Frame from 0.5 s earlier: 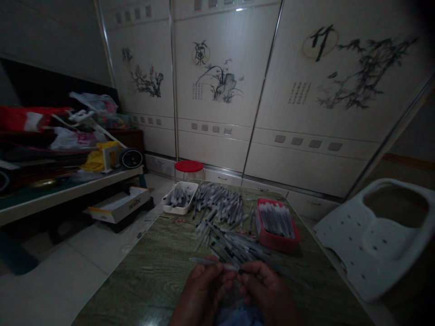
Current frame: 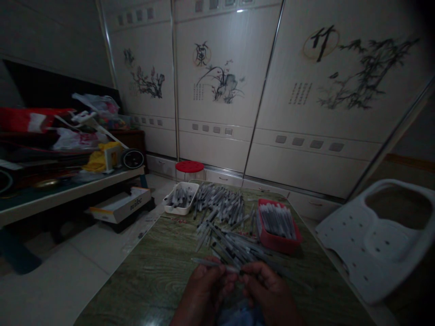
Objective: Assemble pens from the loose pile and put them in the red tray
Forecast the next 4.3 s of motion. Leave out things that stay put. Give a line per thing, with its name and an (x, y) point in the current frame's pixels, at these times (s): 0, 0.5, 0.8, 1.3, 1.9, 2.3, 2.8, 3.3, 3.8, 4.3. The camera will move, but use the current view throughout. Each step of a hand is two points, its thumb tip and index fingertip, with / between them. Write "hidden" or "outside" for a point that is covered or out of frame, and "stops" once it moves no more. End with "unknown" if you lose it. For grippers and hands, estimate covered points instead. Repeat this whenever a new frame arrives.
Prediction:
left hand: (225, 267)/(219, 264) (226, 267)/(219, 266) (227, 266)/(218, 267) (225, 267)/(218, 270) (230, 269)/(223, 272) (229, 263)/(225, 266) (230, 264)/(226, 268) (231, 266)/(228, 269) (230, 262)/(228, 270) (234, 265)/(230, 273)

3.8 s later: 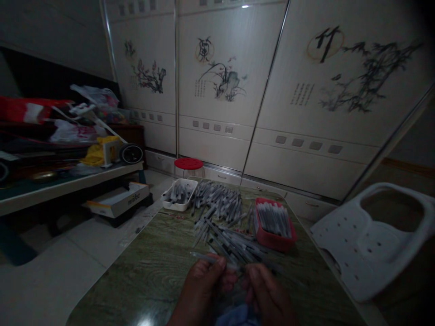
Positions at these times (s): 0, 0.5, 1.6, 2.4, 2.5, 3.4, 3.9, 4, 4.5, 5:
translucent grey pen: (217, 262) (219, 264) (223, 267) (223, 270) (222, 269) (221, 268) stops
left hand: (226, 258)/(224, 265) (230, 261)/(225, 268) (228, 263)/(227, 271) (231, 267)/(229, 274) (230, 266)/(229, 274) (231, 266)/(228, 270) stops
right hand: (250, 270)/(242, 281) (244, 274)/(242, 271) (248, 278)/(241, 274) (251, 278)/(242, 277) (251, 277)/(242, 276) (252, 271)/(242, 272) (249, 271)/(244, 285) (249, 271)/(245, 286) (253, 265)/(246, 289) (251, 271)/(249, 294)

